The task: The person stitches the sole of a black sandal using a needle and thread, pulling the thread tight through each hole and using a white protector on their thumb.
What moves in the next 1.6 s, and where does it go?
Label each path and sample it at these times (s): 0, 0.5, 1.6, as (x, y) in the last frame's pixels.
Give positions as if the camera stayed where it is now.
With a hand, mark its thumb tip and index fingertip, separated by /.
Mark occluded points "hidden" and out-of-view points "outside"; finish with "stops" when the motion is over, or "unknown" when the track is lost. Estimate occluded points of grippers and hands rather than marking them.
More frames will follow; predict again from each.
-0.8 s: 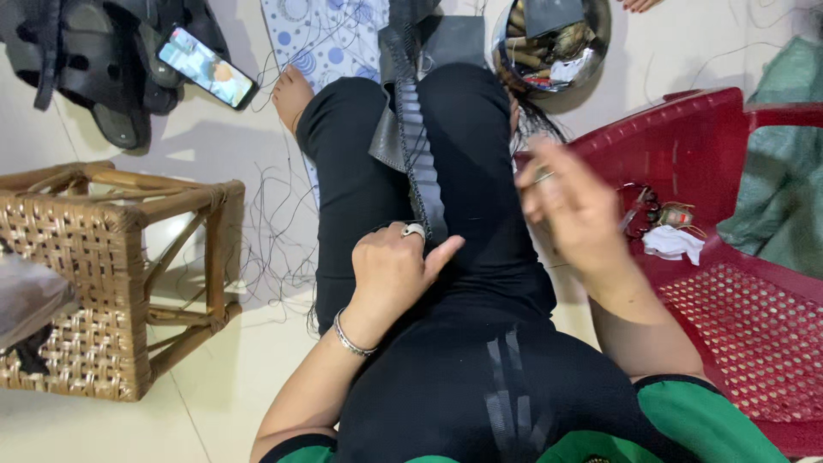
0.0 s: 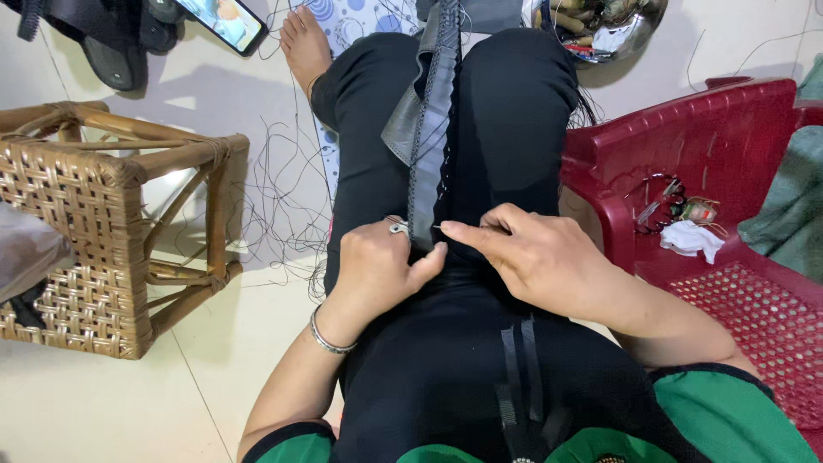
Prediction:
stitching awl needle: (446, 228) hidden (481, 231)
left hand: (444, 247)/(399, 263) (450, 251)/(409, 256) (395, 311)/(395, 304)
right hand: (483, 238)/(451, 231) (461, 228)/(441, 227) (481, 240)/(471, 206)

